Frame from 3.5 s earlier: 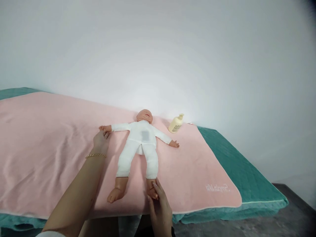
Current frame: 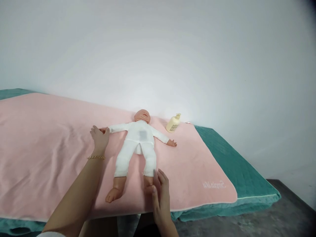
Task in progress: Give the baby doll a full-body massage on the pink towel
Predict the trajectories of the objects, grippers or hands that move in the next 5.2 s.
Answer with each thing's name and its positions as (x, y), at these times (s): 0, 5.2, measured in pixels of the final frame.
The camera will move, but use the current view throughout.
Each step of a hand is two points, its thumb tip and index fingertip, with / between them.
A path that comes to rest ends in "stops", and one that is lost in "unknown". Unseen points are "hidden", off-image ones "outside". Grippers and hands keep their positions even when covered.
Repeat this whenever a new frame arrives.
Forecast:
baby doll in white clothes: (139, 140) (150, 155)
left hand: (108, 129)/(95, 125) (151, 128)/(160, 121)
right hand: (156, 185)/(158, 171) (159, 116)/(187, 115)

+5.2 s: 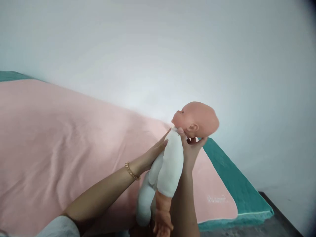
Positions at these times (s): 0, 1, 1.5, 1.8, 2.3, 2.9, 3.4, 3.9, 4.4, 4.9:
baby doll in white clothes: (164, 168) (151, 150) (148, 145) (150, 143) (154, 145) (152, 145) stops

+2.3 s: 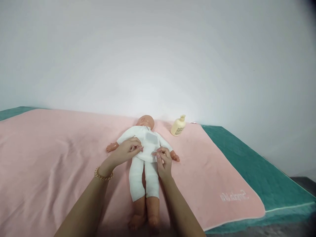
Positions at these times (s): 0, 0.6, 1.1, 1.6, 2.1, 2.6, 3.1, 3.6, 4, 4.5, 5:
left hand: (141, 147)/(139, 153) (148, 158)/(141, 163) (146, 152)/(143, 157) (146, 154)/(143, 158) (143, 147)/(144, 150) (144, 150)/(145, 151) (145, 150)/(147, 149) (145, 150)/(148, 149) (146, 132)/(148, 135) (146, 135)/(146, 139) (144, 134)/(147, 134)
right hand: (158, 154)/(151, 154) (154, 154)/(148, 159) (155, 154)/(150, 155) (154, 153)/(149, 155) (154, 153)/(150, 148) (152, 152)/(148, 150) (153, 153)/(148, 147) (153, 152)/(148, 148) (156, 133)/(151, 134) (151, 134)/(147, 138) (152, 134)/(147, 134)

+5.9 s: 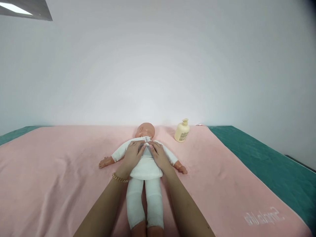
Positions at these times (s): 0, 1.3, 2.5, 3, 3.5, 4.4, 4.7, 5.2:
left hand: (145, 145)/(146, 143) (146, 176)/(145, 178) (145, 171)/(145, 172) (143, 168)/(146, 169) unknown
right hand: (150, 145)/(146, 143) (153, 172)/(149, 175) (152, 168)/(150, 174) (153, 163)/(150, 166) (151, 163)/(149, 167) (151, 156)/(150, 163) (154, 147)/(151, 145) (149, 146)/(146, 147)

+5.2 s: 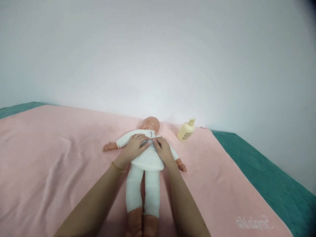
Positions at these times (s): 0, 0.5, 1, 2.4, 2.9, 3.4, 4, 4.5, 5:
left hand: (150, 142)/(151, 140) (150, 144)/(150, 136) (150, 144)/(150, 137) (155, 164)/(140, 169) (150, 167)/(136, 170) unknown
right hand: (154, 139)/(150, 140) (158, 136)/(153, 137) (156, 137)/(151, 138) (154, 159)/(153, 165) (155, 171)/(148, 171) (153, 160)/(150, 166) (153, 158)/(150, 161) (153, 158)/(148, 160) (154, 154)/(148, 155)

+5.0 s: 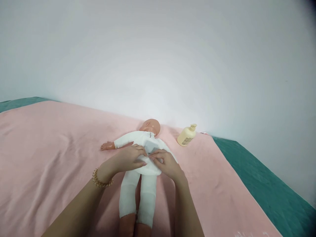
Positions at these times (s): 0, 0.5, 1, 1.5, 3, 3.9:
left hand: (145, 163)/(148, 159) (147, 149)/(149, 149) (148, 144)/(148, 142) (147, 144)/(148, 138) (148, 146)/(149, 140) (133, 137)/(130, 146)
right hand: (152, 158)/(146, 159) (155, 148)/(151, 149) (154, 143)/(149, 143) (154, 142)/(150, 138) (148, 142)/(146, 138) (175, 139)/(169, 143)

